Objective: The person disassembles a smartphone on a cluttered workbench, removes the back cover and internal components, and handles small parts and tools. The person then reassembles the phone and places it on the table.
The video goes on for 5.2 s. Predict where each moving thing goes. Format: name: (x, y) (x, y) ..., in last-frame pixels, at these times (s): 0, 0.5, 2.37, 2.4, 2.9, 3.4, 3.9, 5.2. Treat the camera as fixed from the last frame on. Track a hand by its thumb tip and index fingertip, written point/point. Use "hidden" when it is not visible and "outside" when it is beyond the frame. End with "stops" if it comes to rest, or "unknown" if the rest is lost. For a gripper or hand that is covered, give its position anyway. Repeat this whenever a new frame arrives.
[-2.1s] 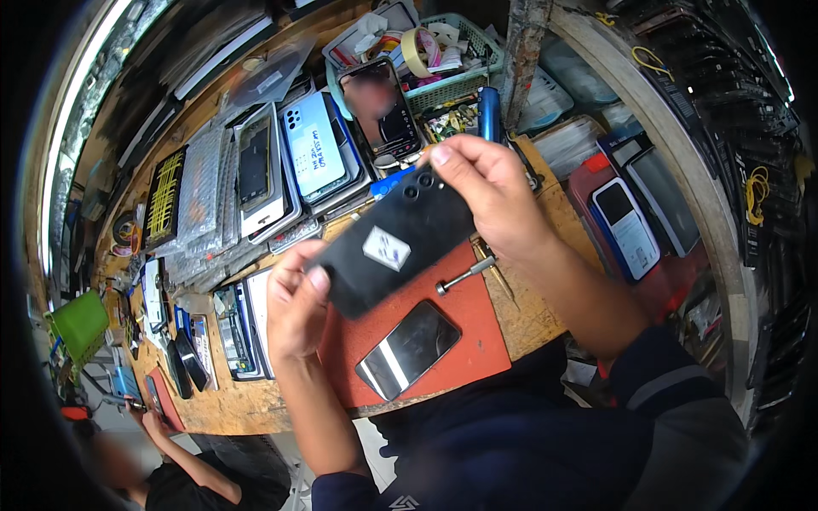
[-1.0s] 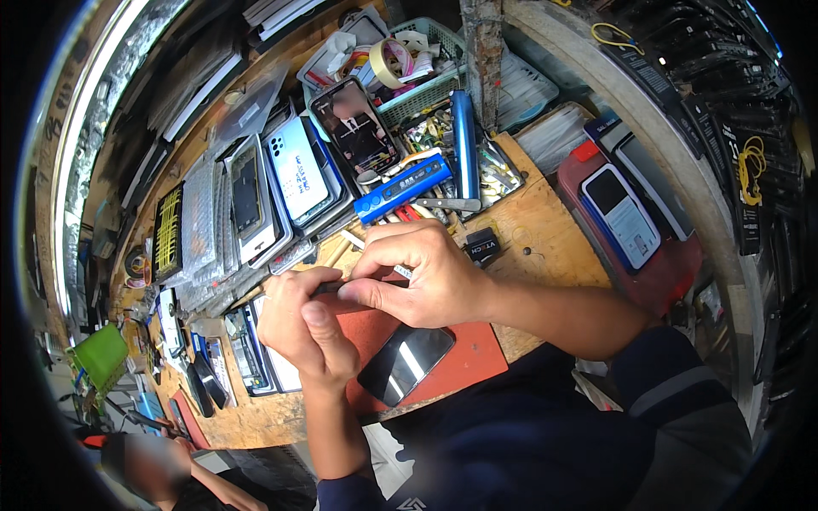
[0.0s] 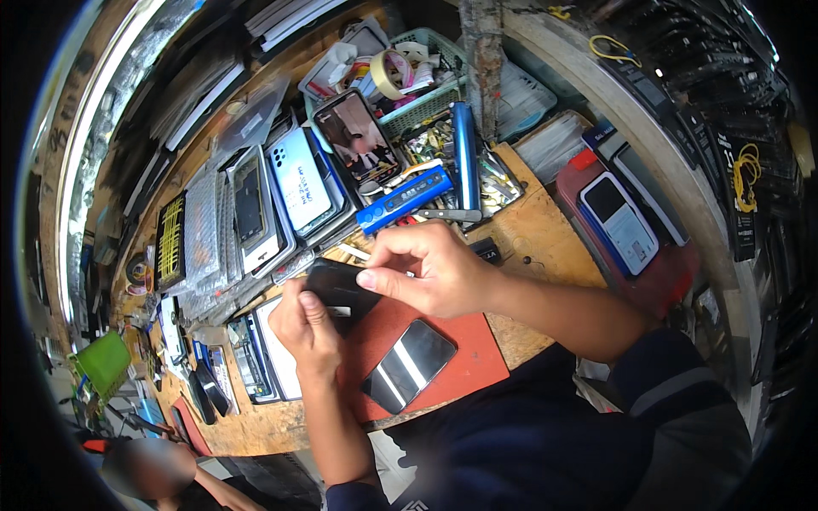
black smartphone with white sticker: (340, 289) (378, 305) (348, 268) (348, 267) (352, 264) (348, 259) (349, 264) (344, 249)
left hand: (306, 286)/(318, 285) (358, 287)/(348, 294) (324, 269)/(343, 254) (325, 269)/(344, 255) (307, 265)/(323, 251) (300, 266)/(323, 256) (307, 270)/(331, 263) (319, 270)/(335, 266)
right hand: (361, 282)/(371, 279) (369, 277)/(376, 276) (368, 291)/(358, 267) (368, 291)/(358, 267) (370, 254)/(362, 258) (374, 247)/(361, 257) (374, 254)/(357, 257) (381, 266)/(379, 243)

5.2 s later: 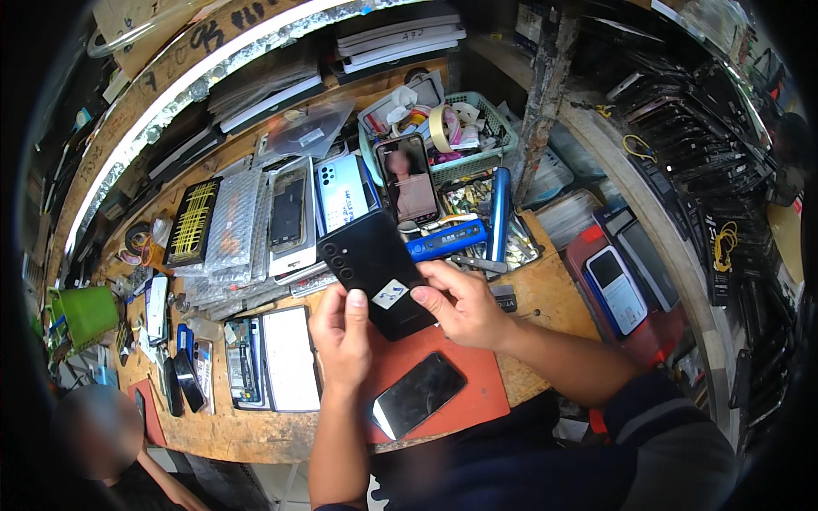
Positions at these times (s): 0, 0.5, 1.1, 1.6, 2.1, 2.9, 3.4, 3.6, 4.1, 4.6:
black smartphone with white sticker: (381, 275) (363, 313) (377, 301) (423, 273) (435, 265) (434, 274) stops
left hand: (355, 289)/(368, 289) (331, 304)/(330, 304) (297, 290)/(326, 266) (369, 289)/(356, 255) (456, 331)/(397, 260) (461, 346)/(422, 276) (439, 329)/(417, 272) (446, 335)/(420, 276) (444, 329)/(420, 275) (444, 329)/(421, 277)
right hand: (413, 296)/(413, 276) (397, 329)/(407, 313) (396, 310)/(401, 257) (451, 244)/(388, 270) (477, 244)/(401, 266) (478, 257)/(408, 280) (476, 257)/(409, 276) (476, 256)/(401, 272) (466, 255)/(406, 281) (463, 260)/(409, 281)

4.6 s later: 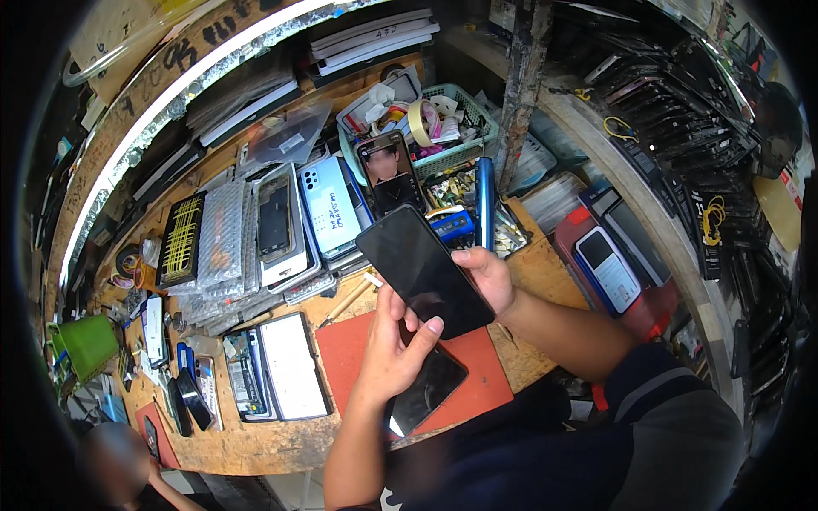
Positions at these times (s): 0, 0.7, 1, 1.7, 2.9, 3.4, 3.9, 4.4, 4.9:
black smartphone with white sticker: (423, 273) (417, 281) (418, 282) (426, 274) (352, 307) (347, 307) (292, 299) (249, 402) (228, 411)
left hand: (440, 322)/(413, 273) (414, 310)/(414, 287) (420, 313)/(416, 289) (418, 317)/(421, 291) (321, 310)/(348, 290) (317, 308)/(340, 290) (266, 308)/(279, 295) (227, 409)/(237, 403) (212, 420)/(223, 417)
right hand: (453, 253)/(401, 278) (430, 265)/(389, 279) (432, 274)/(394, 288) (448, 254)/(403, 279) (414, 304)/(402, 316) (407, 311)/(403, 311) (411, 271)/(427, 278) (398, 343)/(414, 328) (399, 331)/(412, 320)

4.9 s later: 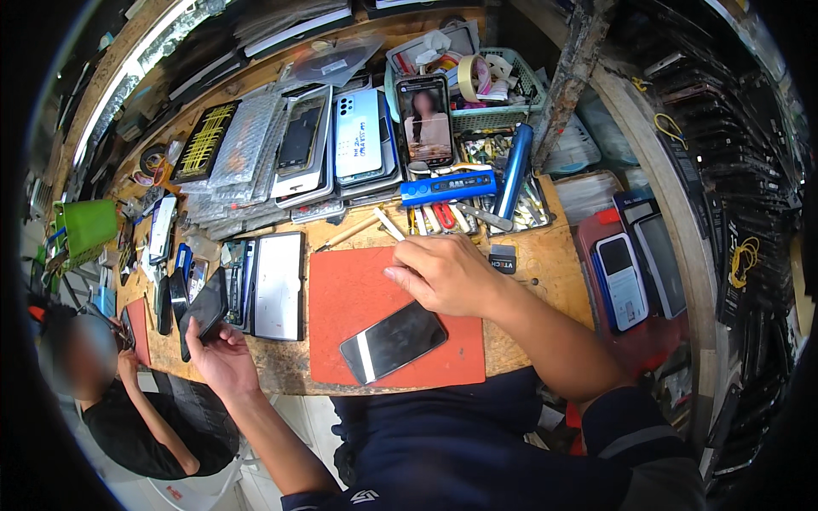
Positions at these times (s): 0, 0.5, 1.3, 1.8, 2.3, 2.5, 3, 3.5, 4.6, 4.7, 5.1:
black smartphone with white sticker: (204, 313) (218, 307) (192, 305) (267, 249) stops
smartphone with loose screen: (392, 341) (392, 341) (392, 341) (392, 341) (392, 341) (395, 342) (397, 345) (396, 351) (376, 353) stops
left hand: (188, 320)/(199, 320) (199, 313)/(213, 312) (181, 308)/(192, 303) (252, 249)/(264, 255) (297, 309)/(292, 289) (378, 388)/(357, 328) (379, 392)/(357, 328) (376, 393)/(351, 330) (353, 392)/(337, 325) (352, 392)/(341, 327) (357, 394)/(344, 329)
right hand: (392, 275)/(408, 267) (390, 279)/(404, 274) (397, 275)/(406, 269) (400, 261)/(411, 256) (425, 214)/(436, 217) (424, 225)/(435, 223) (417, 236)/(426, 235) (415, 240)/(427, 238) (436, 366)/(419, 308) (436, 373)/(413, 315) (436, 374)/(409, 321)

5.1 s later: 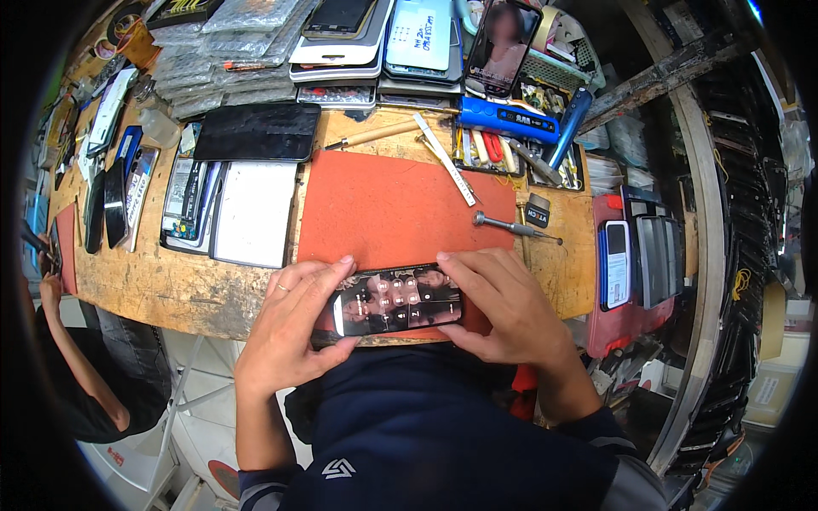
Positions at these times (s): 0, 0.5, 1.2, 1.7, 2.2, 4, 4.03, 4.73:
smartphone with loose screen: (396, 300) (396, 299) (398, 294) (392, 299) (409, 272) (407, 274) (407, 273) (412, 266)
brass precision screwdriver: (523, 243) (523, 243) (523, 243) (524, 221) (576, 204) (468, 196) (469, 192) (508, 194)
left hand: (344, 343)/(346, 258) (336, 278)/(335, 250) (321, 279)/(331, 255) (360, 343)/(356, 284) (377, 317)/(374, 260) (382, 318)/(375, 266) (382, 317)/(374, 265) (374, 312)/(367, 262)
right hand: (449, 325)/(441, 259) (491, 272)/(501, 247) (537, 233)/(540, 216) (523, 243)/(535, 222) (573, 221)/(579, 211) (462, 190)/(462, 173) (468, 180)/(468, 164) (511, 234)/(515, 224)

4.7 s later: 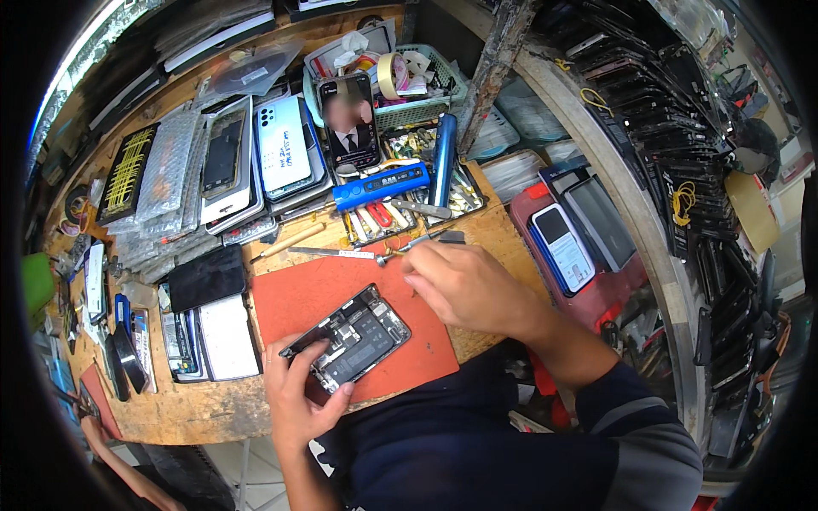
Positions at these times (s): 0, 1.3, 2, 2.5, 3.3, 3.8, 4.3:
smartphone with loose screen: (354, 340) (335, 345) (331, 346) (331, 342) (334, 342) (330, 345) (337, 344)
brass precision screwdriver: (400, 252) (417, 258) stops
left hand: (345, 385)/(321, 349) (289, 347)/(272, 318) (292, 348)/(282, 329) (326, 353)/(322, 345) (325, 345)/(320, 344) (328, 345)/(322, 347) (333, 346)/(325, 342)
right hand: (421, 282)/(420, 273) (348, 328)/(325, 316) (345, 334)/(326, 324) (356, 338)/(334, 328) (334, 322)/(338, 316) (343, 345)/(330, 334) (354, 335)/(338, 321)

